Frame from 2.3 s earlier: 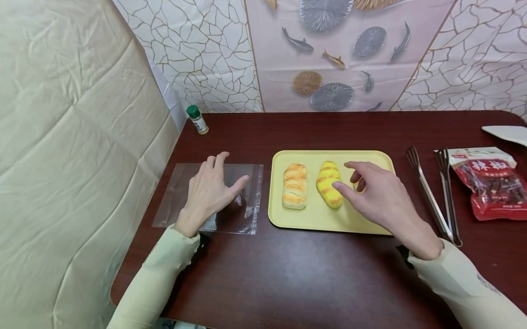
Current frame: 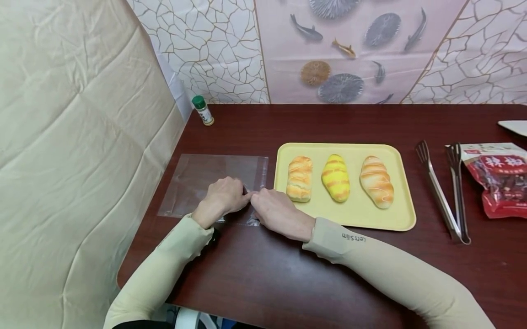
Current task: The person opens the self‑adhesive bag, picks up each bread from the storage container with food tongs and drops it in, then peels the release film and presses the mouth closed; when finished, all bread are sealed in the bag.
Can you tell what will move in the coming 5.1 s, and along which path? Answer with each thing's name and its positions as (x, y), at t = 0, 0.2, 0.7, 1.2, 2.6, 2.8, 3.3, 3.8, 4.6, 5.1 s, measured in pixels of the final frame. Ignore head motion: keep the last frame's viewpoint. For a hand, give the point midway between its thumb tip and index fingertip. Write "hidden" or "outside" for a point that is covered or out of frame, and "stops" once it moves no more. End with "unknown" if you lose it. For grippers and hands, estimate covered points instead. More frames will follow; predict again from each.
left hand: (252, 197) (251, 196) (256, 195) (246, 191) (243, 184) (240, 183) (239, 193) stops
right hand: (267, 211) (263, 210) (265, 214) (268, 214) (261, 214) (262, 214) (262, 214) (263, 214) (266, 206) (303, 200)

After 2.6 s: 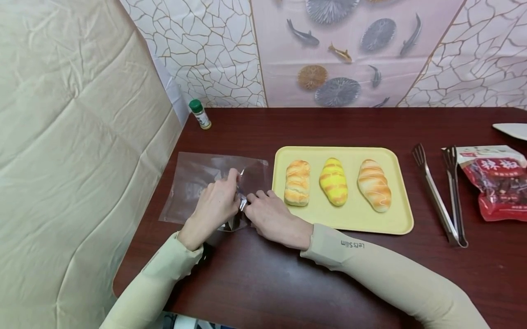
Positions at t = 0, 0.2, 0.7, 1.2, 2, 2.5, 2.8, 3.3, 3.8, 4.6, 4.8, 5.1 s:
right hand: (259, 218) (260, 218) (259, 218) (261, 218) (263, 210) (301, 204) (345, 200) (428, 197) (451, 207) (448, 209) (451, 206) (459, 203)

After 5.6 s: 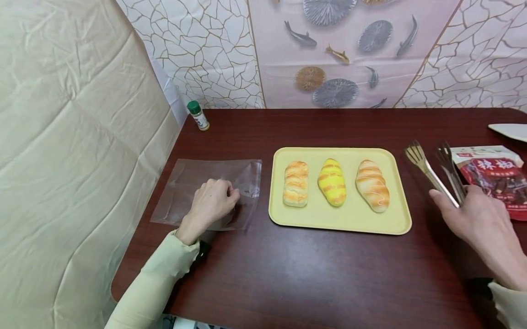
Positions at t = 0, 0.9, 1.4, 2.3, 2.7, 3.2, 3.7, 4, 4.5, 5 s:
metal food tongs: (448, 187) (376, 194) (330, 215) (326, 205) (327, 204) (323, 201) (293, 206) (288, 207) stops
rectangular orange-striped bread: (296, 184) (296, 184) (296, 184) (293, 179) (292, 180) (281, 172) (256, 187) (251, 191) (252, 195) (250, 196)
left hand: (237, 196) (237, 196) (238, 195) (239, 194) (238, 194) (238, 192) (238, 189) (237, 186) stops
right hand: (454, 198) (389, 211) (345, 231) (342, 225) (345, 226) (343, 223) (314, 226) (310, 226) stops

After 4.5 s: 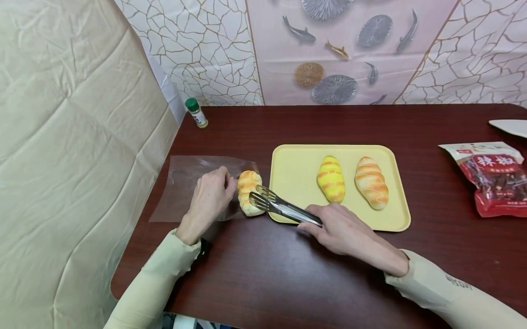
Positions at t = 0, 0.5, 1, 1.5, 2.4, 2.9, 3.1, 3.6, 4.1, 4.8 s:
clear plastic bag: (206, 189) (207, 192) (212, 181) (205, 177) (202, 180) (203, 181) (201, 181) (217, 175) (210, 178) (214, 185)
metal food tongs: (285, 208) (284, 208) (282, 205) (277, 199) (271, 199) (273, 200) (276, 200) (277, 193) (272, 191) (276, 202)
rectangular orange-striped bread: (250, 193) (249, 194) (246, 191) (242, 186) (241, 186) (242, 186) (242, 187) (243, 184) (239, 180) (242, 184)
left hand: (234, 182) (233, 180) (240, 175) stops
right hand: (308, 225) (307, 226) (304, 221) (296, 212) (293, 216) (296, 216) (298, 216) (303, 210) (297, 206) (301, 219)

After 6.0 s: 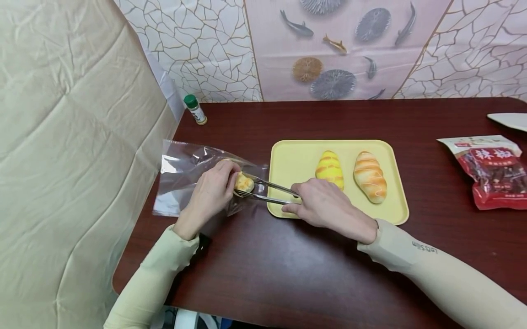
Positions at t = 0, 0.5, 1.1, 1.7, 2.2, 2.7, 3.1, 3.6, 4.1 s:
clear plastic bag: (208, 180) (212, 182) (222, 170) (217, 168) (219, 171) (220, 168) (218, 167) (213, 169) (214, 168)
metal food tongs: (270, 192) (271, 195) (265, 184) (259, 177) (262, 181) (262, 179) (258, 175) (257, 176) (245, 170)
rectangular orange-striped bread: (240, 180) (242, 181) (228, 163) (218, 159) (222, 162) (224, 160) (222, 159) (220, 161) (212, 158)
right hand: (298, 206) (296, 210) (290, 198) (283, 189) (279, 193) (281, 192) (279, 187) (274, 187) (265, 181)

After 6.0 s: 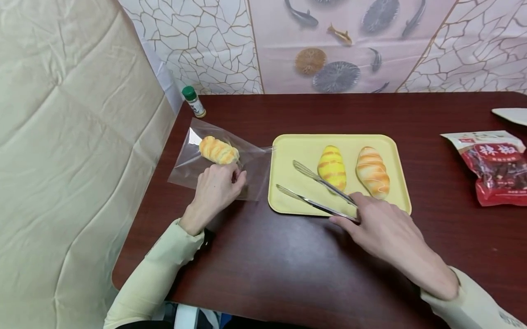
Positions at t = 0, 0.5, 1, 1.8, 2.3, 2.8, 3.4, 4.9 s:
metal food tongs: (324, 196) (364, 203) (371, 202) (366, 197) (367, 198) (365, 197) (335, 189) (271, 177)
rectangular orange-striped bread: (219, 151) (219, 151) (219, 151) (219, 151) (219, 150) (219, 150) (219, 150) (206, 155)
yellow striped bread: (332, 169) (332, 169) (332, 169) (332, 166) (333, 165) (326, 164) (290, 167) (226, 161)
right hand: (343, 215) (382, 228) (390, 227) (387, 223) (387, 221) (384, 218) (364, 211) (297, 188)

